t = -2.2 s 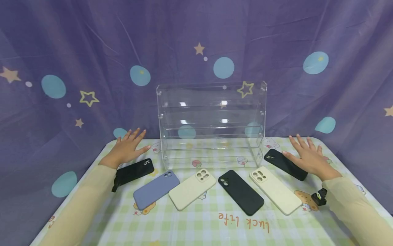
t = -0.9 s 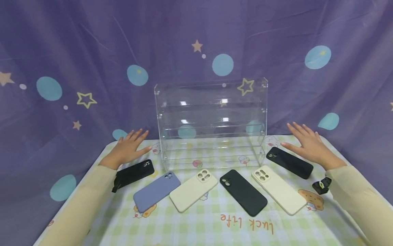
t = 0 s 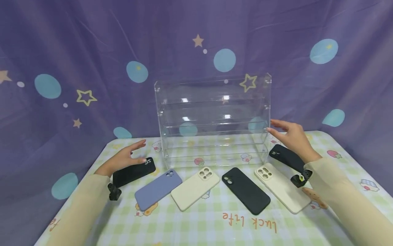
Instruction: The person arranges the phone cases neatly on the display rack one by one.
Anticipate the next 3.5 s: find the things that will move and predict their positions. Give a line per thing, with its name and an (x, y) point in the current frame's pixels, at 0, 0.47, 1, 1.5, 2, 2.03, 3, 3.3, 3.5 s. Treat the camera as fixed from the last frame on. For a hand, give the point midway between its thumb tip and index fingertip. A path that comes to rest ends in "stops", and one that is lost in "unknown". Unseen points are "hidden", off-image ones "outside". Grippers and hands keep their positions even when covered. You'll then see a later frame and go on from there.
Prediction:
black phone case: (134, 172) (134, 172) (135, 172) (136, 172) (136, 173) (136, 173) (132, 144) (144, 124) (155, 107)
left hand: (142, 150) (143, 157) (145, 161) (145, 160) (143, 157) (143, 157) (132, 122) (139, 100) (144, 86)

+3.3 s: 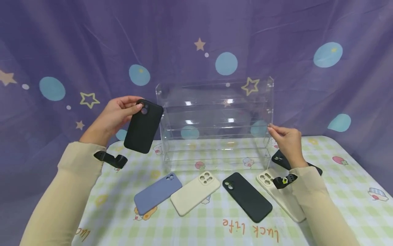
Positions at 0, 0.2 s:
black phone case: (144, 126) (155, 110)
left hand: (140, 102) (144, 89)

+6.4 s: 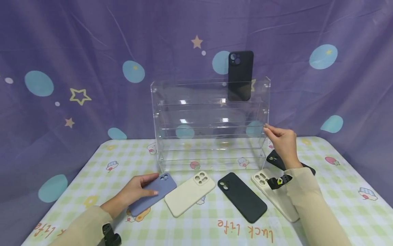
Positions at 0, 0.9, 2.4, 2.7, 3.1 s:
lavender blue phone case: (152, 194) (152, 194) (157, 139) (171, 114) (170, 75)
left hand: (154, 183) (156, 182) (153, 121) (160, 97) (157, 60)

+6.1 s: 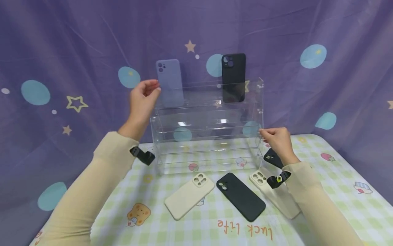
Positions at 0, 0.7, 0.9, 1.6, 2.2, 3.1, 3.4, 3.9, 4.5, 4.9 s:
cream phone case: (189, 196) (189, 196) (189, 196) (190, 196) (188, 196) (183, 171) (177, 145) (173, 111) (165, 85) (168, 90)
left hand: (155, 87) (186, 178) (186, 181) (189, 187) (187, 179) (179, 153) (166, 130) (159, 98) (149, 76) (152, 82)

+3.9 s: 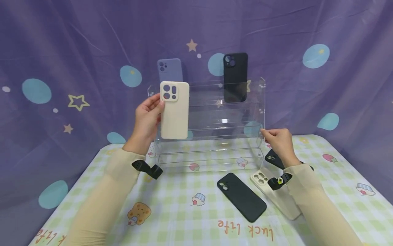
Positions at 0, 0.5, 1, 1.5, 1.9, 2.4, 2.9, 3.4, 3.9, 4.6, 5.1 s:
cream phone case: (174, 110) (167, 85) (169, 90) (173, 101) (173, 105) stops
left hand: (160, 97) (150, 75) (153, 81) (157, 93) (157, 97) (159, 95) (157, 96) (155, 98) (146, 118) (152, 152) (154, 157)
right hand: (257, 132) (257, 132) (256, 132) (256, 132) (256, 132) (256, 132) (256, 132) (257, 133) (259, 134) (277, 158) (275, 159)

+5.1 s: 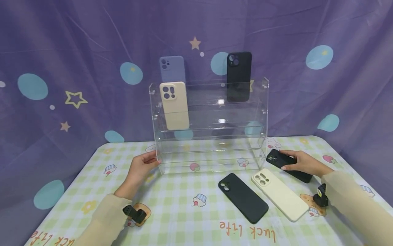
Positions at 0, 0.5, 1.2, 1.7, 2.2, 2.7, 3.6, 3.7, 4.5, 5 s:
black phone case: (289, 166) (289, 165) (287, 163) (289, 163) (296, 159) (301, 126) (261, 87) (257, 85) (243, 82) (240, 88)
right hand: (276, 159) (275, 159) (274, 158) (276, 151) (283, 145) (301, 112) (264, 75) (261, 73) (247, 71) (245, 76)

